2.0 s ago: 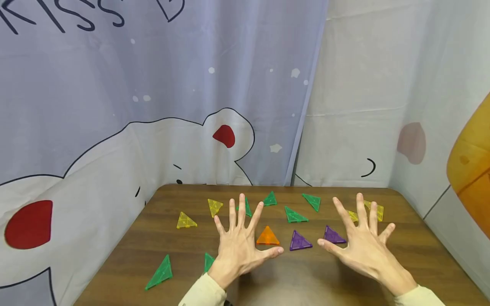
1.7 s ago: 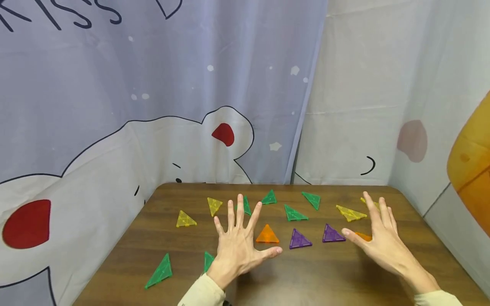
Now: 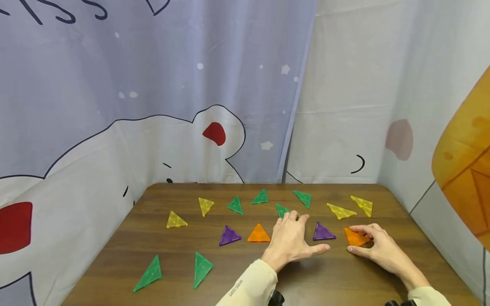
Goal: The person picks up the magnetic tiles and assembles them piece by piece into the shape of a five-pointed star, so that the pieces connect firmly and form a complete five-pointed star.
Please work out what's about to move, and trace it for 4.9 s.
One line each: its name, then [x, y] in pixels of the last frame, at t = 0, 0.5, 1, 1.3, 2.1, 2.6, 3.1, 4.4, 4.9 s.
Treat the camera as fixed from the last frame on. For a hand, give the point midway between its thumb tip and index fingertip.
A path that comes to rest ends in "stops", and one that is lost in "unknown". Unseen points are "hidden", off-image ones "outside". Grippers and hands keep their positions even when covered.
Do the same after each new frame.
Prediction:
orange triangle tile: [355, 238] [354, 237] [354, 238] [354, 238] [354, 238] [348, 240] [345, 239] stops
left hand: [314, 229] [317, 233] [318, 233] [315, 229] [316, 236] [318, 235] [319, 235] [292, 229] [285, 236]
right hand: [343, 235] [343, 235] [343, 235] [342, 235] [340, 235] [334, 236] [330, 237] stops

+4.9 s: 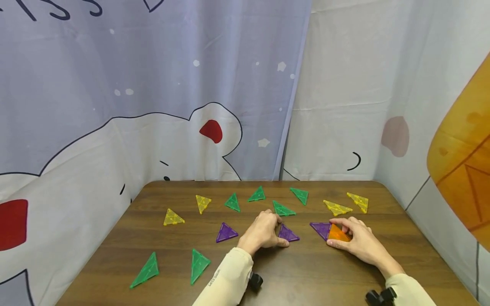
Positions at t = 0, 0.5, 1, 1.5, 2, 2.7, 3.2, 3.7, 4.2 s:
purple triangle tile: [286, 234] [289, 236] [296, 235] [301, 235] [306, 234] stops
left hand: [282, 232] [285, 233] [292, 233] [297, 232] [301, 232] [302, 231] [303, 231] [293, 221] [269, 217]

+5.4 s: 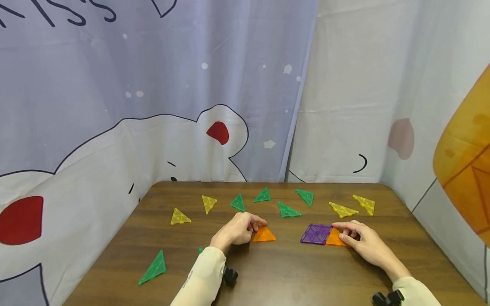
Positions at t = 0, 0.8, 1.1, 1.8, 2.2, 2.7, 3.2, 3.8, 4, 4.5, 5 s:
purple triangle tile: [322, 231] [322, 231] [322, 231] [322, 231] [320, 231] [317, 230] [317, 230] [314, 229] stops
purple triangle tile: [311, 236] [311, 236] [311, 236] [311, 236] [309, 236] [307, 236] [306, 236] [305, 228] [305, 227] hidden hidden
orange triangle tile: [264, 235] [270, 240] [272, 243] [278, 247] [281, 248] [291, 251] [300, 254] [325, 258] [328, 257] [334, 252] [334, 250]
left hand: [255, 226] [261, 239] [262, 243] [265, 240] [271, 243] [281, 248] [291, 253] [313, 256] [317, 255] [324, 253] [326, 252]

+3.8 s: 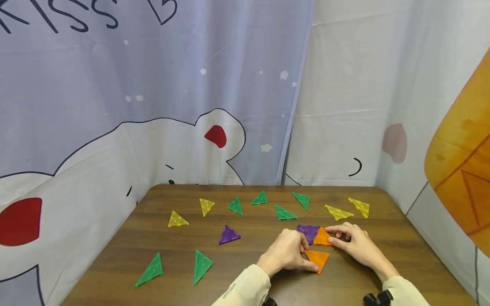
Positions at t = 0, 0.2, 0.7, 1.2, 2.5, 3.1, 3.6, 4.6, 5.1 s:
orange triangle tile: [319, 258] [323, 258] [329, 254] stops
left hand: [308, 258] [313, 257] [319, 255] [321, 253] [274, 225] [252, 221] [238, 221] [225, 230] [225, 232]

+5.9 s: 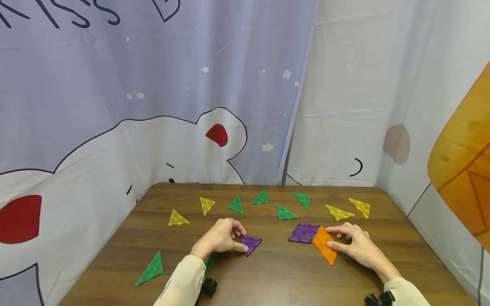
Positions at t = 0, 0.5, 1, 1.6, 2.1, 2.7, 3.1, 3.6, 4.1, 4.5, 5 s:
orange triangle tile: [322, 237] [314, 237] [312, 238] [309, 238] [308, 242] stops
purple triangle tile: [310, 230] [301, 232] [298, 232] [296, 233] stops
purple triangle tile: [299, 235] [290, 237] [288, 237] [284, 239] stops
orange triangle tile: [328, 252] [318, 253] [315, 254] [313, 254] [312, 258] [315, 255] stops
purple triangle tile: [251, 244] [271, 251] [286, 252] [287, 252] [286, 258] [285, 258] [285, 258] [286, 257] [286, 256] [282, 250] [282, 250]
left hand: [244, 241] [263, 247] [277, 245] [278, 243] [280, 243] [279, 244] [280, 244] [279, 244] [281, 240] [297, 222] [317, 213]
right hand: [323, 235] [313, 236] [310, 238] [307, 239] [306, 241] [319, 227] [345, 212] [371, 205] [367, 207] stops

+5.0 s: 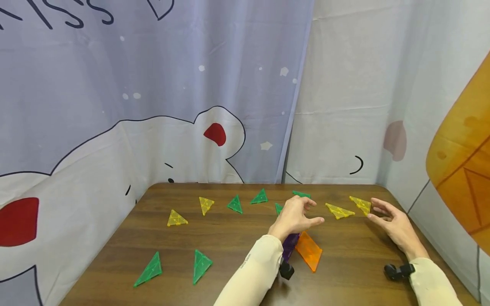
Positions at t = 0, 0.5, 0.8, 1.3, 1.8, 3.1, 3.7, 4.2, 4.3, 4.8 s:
yellow triangle tile: [363, 205] [363, 205] [362, 205] [362, 205] [360, 206] [357, 216] stops
left hand: [316, 212] [326, 211] [331, 215] [338, 218] [335, 219] [335, 216] [337, 215] [334, 214] [332, 211] [303, 198]
right hand: [364, 206] [364, 206] [364, 206] [364, 206] [361, 210] [352, 217] stops

